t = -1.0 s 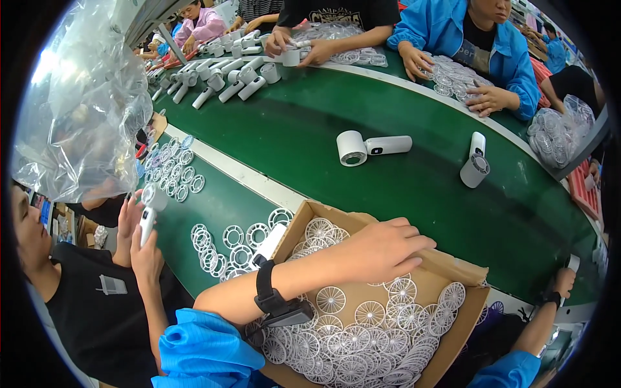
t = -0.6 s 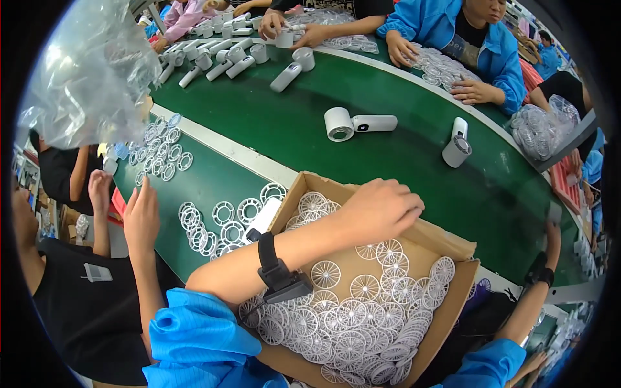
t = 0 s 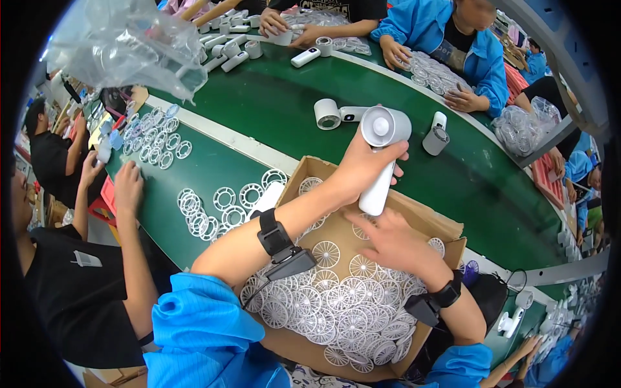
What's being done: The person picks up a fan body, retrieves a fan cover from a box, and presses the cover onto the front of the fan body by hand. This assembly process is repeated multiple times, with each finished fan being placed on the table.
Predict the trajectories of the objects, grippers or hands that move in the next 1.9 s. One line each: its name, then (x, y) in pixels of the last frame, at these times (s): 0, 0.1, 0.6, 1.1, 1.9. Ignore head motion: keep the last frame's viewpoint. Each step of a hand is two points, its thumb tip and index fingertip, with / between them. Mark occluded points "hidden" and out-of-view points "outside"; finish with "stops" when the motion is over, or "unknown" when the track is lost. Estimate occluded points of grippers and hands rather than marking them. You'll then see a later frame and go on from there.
white handheld fan body: (381, 153) (374, 150) (367, 146) (368, 137) (379, 154)
round white spoked fan cover: (363, 227) (363, 227) (367, 237) (416, 169) (421, 166)
left hand: (403, 147)/(392, 131) (399, 142)/(386, 126) (386, 131)/(367, 112) (386, 139)/(358, 100) (403, 168)/(370, 94)
right hand: (366, 237)/(354, 217) (366, 240)/(351, 223) (373, 241)/(362, 226) (409, 169)/(407, 160) (417, 167)/(422, 152)

